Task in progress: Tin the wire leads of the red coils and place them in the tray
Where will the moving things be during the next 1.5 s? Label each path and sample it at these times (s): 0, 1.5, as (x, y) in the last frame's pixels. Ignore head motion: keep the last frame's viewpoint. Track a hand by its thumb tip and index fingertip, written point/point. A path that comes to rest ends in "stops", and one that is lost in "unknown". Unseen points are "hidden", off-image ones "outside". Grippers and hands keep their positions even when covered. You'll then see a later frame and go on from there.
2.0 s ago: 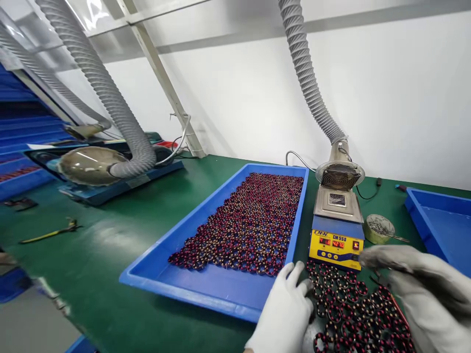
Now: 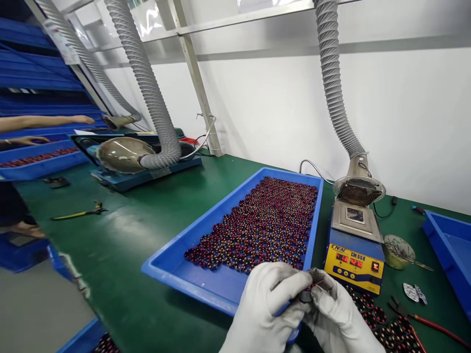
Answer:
left hand: (303, 303)/(311, 281) (286, 287)/(289, 272)
right hand: (312, 291)/(309, 278) (316, 295)/(309, 288)

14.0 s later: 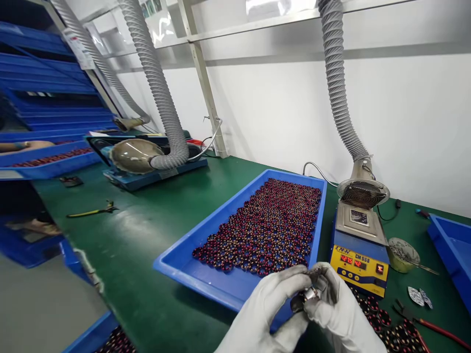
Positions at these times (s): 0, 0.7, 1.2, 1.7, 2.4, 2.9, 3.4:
red wire-wound coil: (304, 299) (299, 302) (304, 298) (304, 290) (309, 291) (308, 293) (305, 303)
left hand: (297, 312)/(305, 279) (294, 306)/(298, 292) (303, 306)/(309, 280) (306, 297)/(307, 279) (285, 276)/(286, 271) (310, 302)/(310, 289) (295, 308)/(297, 301)
right hand: (303, 307)/(310, 282) (339, 278)/(332, 271) (313, 297)/(299, 279) (313, 295)/(305, 275) (316, 294)/(306, 278) (314, 297)/(301, 278) (308, 304)/(293, 281)

